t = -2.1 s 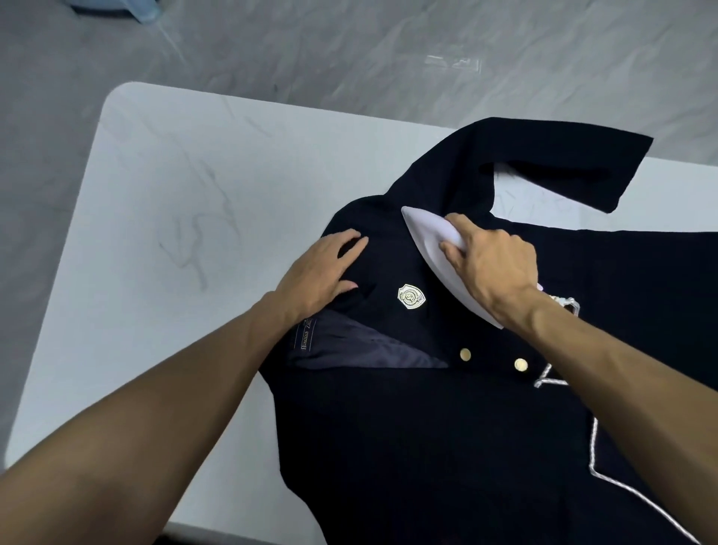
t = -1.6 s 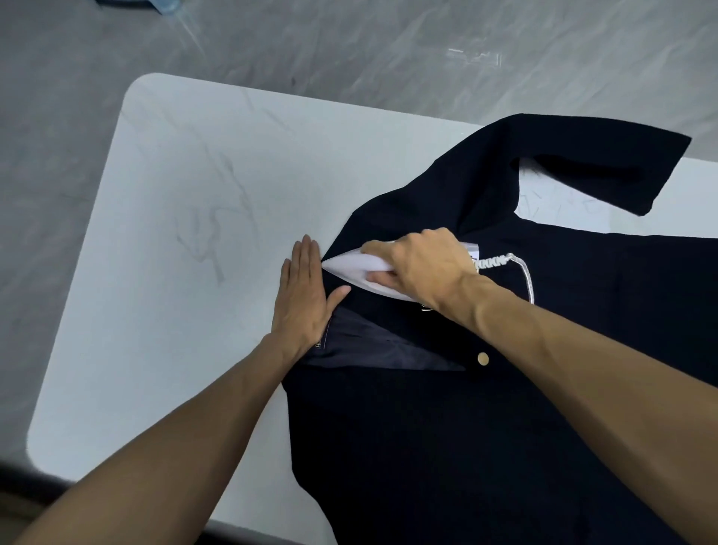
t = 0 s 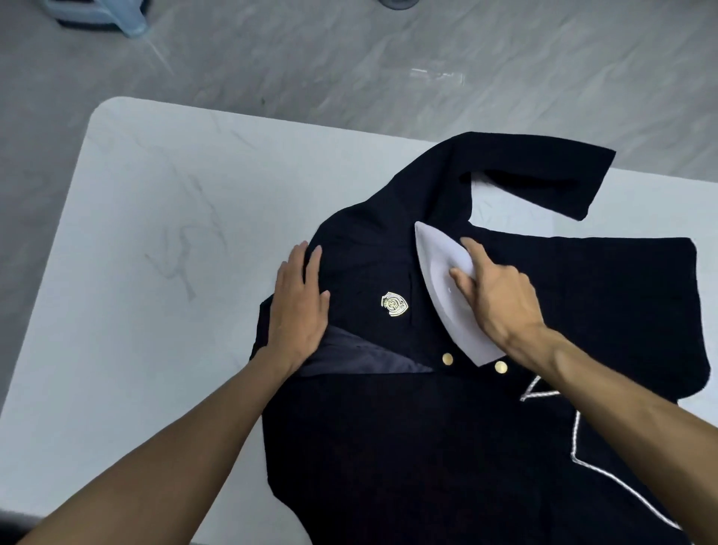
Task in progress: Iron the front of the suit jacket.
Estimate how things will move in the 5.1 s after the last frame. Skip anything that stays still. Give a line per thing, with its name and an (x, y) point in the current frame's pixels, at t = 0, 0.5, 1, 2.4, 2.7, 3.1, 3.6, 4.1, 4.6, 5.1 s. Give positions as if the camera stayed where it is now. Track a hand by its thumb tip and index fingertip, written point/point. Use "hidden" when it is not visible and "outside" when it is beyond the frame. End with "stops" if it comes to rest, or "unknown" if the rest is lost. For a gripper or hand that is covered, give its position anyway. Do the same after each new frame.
white electric iron: (458, 294) (429, 288) (422, 296) (470, 287) (445, 270) (437, 284) (464, 287) (464, 284) (492, 287) (531, 292)
left hand: (327, 287)/(316, 246) (378, 267)/(359, 233) (367, 263)/(358, 233) (391, 267)/(385, 239) (388, 264)/(382, 236) (388, 266)/(391, 236) (394, 264)/(389, 235) (391, 265)/(389, 234) (405, 268)/(390, 236) (418, 277)/(391, 236)
right hand: (454, 264)/(461, 234) (440, 264)/(428, 226) (432, 274)/(436, 231) (479, 266)/(493, 223) (451, 245)/(455, 204) (441, 266)/(439, 223) (473, 272)/(465, 231) (469, 268)/(473, 226) (502, 267)/(506, 228) (551, 271)/(551, 231)

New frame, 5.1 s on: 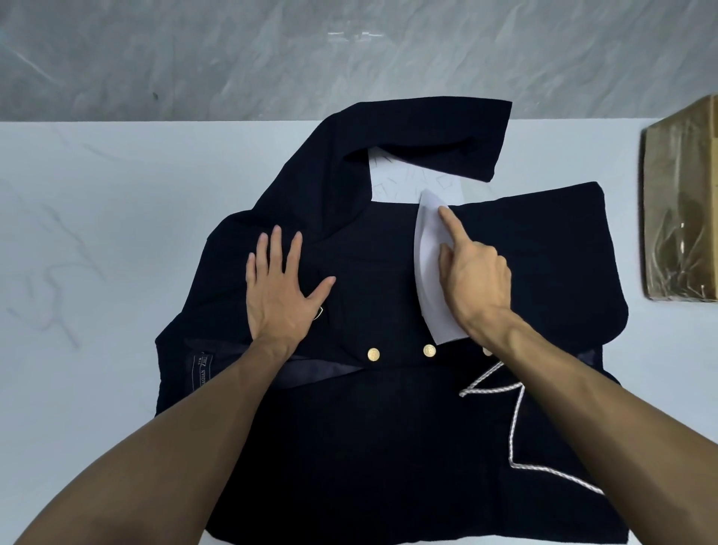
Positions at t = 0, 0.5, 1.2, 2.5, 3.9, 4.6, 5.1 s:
white electric iron: (440, 270) (414, 279) (415, 277) (487, 280) (509, 269) (493, 268) (562, 262)
left hand: (327, 274)/(291, 234) (327, 275)/(292, 234) (377, 263)/(363, 227) (378, 265)/(371, 228) (433, 262)/(417, 225) (429, 261)/(406, 226) (444, 268)/(403, 227)
right hand: (455, 244)/(449, 201) (436, 261)/(421, 212) (425, 260)/(412, 210) (506, 257)/(496, 215) (524, 239)/(516, 201) (509, 250)/(493, 204) (566, 230)/(563, 193)

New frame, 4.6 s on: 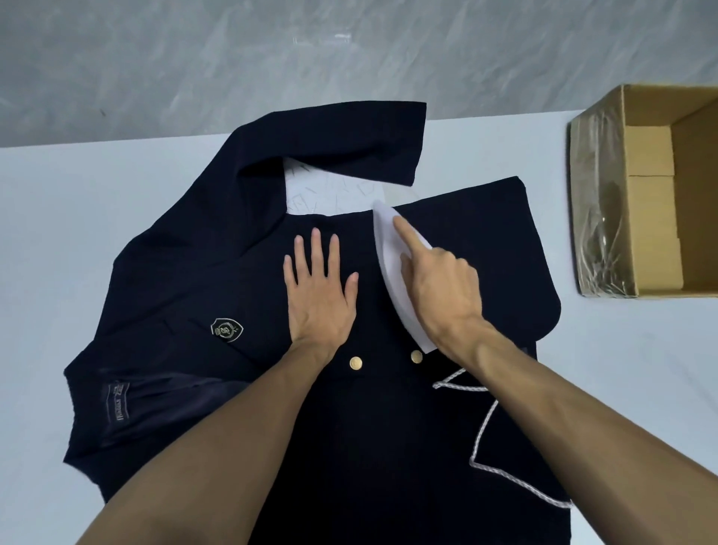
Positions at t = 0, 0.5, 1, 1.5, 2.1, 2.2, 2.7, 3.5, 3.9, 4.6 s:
white electric iron: (405, 276) (474, 267) (467, 266) (467, 269) (505, 241) (477, 251) (536, 234) (540, 231) (503, 247) (458, 347)
left hand: (351, 271)/(325, 237) (366, 278)/(323, 238) (384, 259)/(358, 230) (415, 252)/(397, 219) (420, 256)/(401, 220) (418, 256)/(399, 220) (419, 255)/(399, 219) (418, 256)/(399, 219) (415, 255)/(399, 219) (395, 275)/(385, 242)
right hand: (420, 257)/(401, 211) (473, 234)/(470, 195) (479, 232)/(475, 191) (472, 252)/(475, 209) (513, 222)/(510, 176) (484, 229)/(482, 188) (552, 203)/(552, 167) (553, 201)/(555, 166) (522, 220)/(522, 180) (468, 334)/(480, 285)

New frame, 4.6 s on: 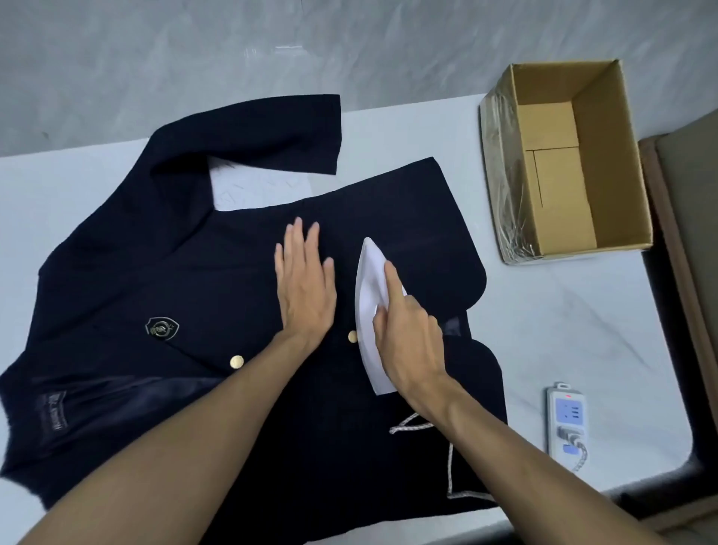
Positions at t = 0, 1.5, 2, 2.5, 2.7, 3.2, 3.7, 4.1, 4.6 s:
white electric iron: (378, 317) (438, 288) (434, 300) (476, 288) (476, 288) (442, 287) (428, 288) (385, 312) (455, 279)
left hand: (321, 258)/(309, 227) (336, 280)/(324, 247) (333, 280)/(313, 249) (349, 281)/(336, 248) (409, 303)/(397, 264) (380, 294)/(359, 255) (296, 305)/(293, 270) (294, 302)/(274, 274) (296, 302)/(275, 274)
right hand: (387, 304)/(393, 257) (447, 281)/(443, 236) (455, 289)/(445, 243) (496, 269)/(496, 230) (495, 267)/(496, 229) (460, 270)/(454, 225) (446, 273)/(433, 228) (403, 306)/(389, 255) (475, 262)/(469, 224)

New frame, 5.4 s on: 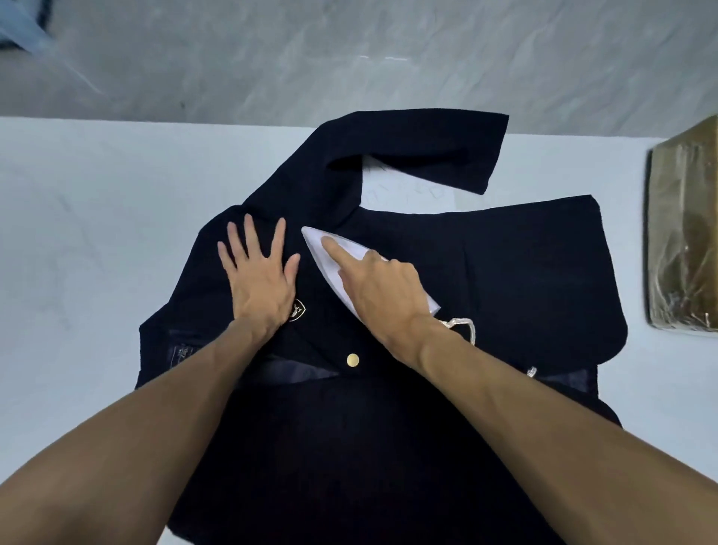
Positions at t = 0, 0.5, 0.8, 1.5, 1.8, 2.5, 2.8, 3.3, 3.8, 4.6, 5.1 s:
white electric iron: (359, 275) (414, 260) (416, 262) (538, 253) (570, 255) (568, 272) (577, 289) (580, 332) (583, 319) (464, 382) (454, 457)
navy suit jacket: (387, 362) (387, 362) (387, 362) (387, 362) (387, 362) (387, 362) (387, 362) (388, 358) (400, 312) (402, 303) (401, 320)
left hand: (290, 254)/(274, 221) (288, 253)/(273, 223) (368, 254)/(359, 218) (430, 261)/(420, 221) (464, 277)/(445, 229) (467, 276)/(448, 228) (463, 276)/(446, 230) (460, 382)/(444, 328) (469, 325)/(454, 274) (369, 401)/(341, 344) (289, 504)/(265, 516)
right hand: (362, 287)/(337, 240) (422, 234)/(416, 189) (431, 239)/(420, 195) (555, 223)/(561, 186) (593, 226)/(599, 192) (584, 249)/(588, 208) (594, 258)/(604, 222) (602, 298)/(610, 261) (606, 283)/(612, 246) (459, 363)/(465, 327) (452, 437)/(459, 404)

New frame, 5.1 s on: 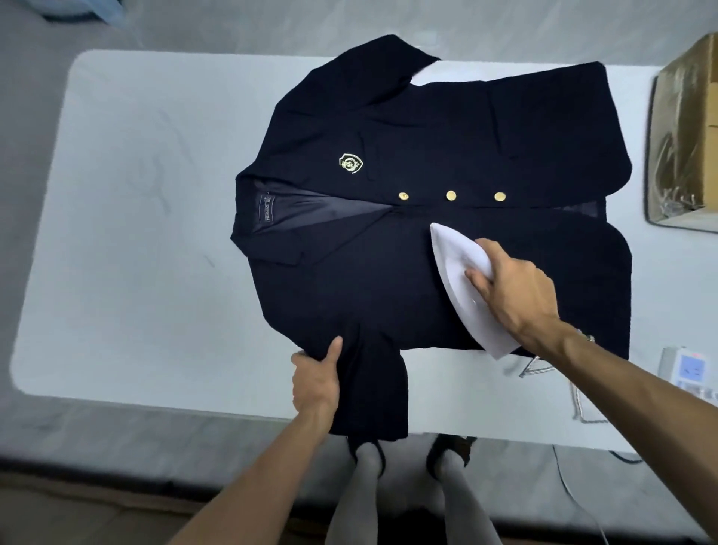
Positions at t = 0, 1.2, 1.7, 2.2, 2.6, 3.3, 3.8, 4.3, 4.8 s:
white electric iron: (475, 290) (559, 280) (559, 280) (559, 280) (559, 280) (559, 280) (561, 275) (609, 241) (623, 254)
navy suit jacket: (434, 205) (438, 215) (436, 216) (437, 214) (435, 212) (432, 211) (432, 212) (432, 212) (451, 198)
left hand: (342, 336)/(320, 357) (359, 356)/(366, 348) (350, 348)/(344, 356) (351, 354)/(356, 352) (342, 368)/(324, 363) (387, 339)/(370, 284) (452, 330)/(444, 279) (473, 310)/(462, 260) (471, 321)/(484, 281)
right hand: (474, 267)/(480, 248) (387, 384)/(398, 383) (443, 360)/(442, 379) (415, 419)/(413, 413) (451, 373)/(459, 353) (452, 350)/(454, 310) (553, 278)/(586, 242) (628, 221)/(632, 193) (643, 237)/(636, 215)

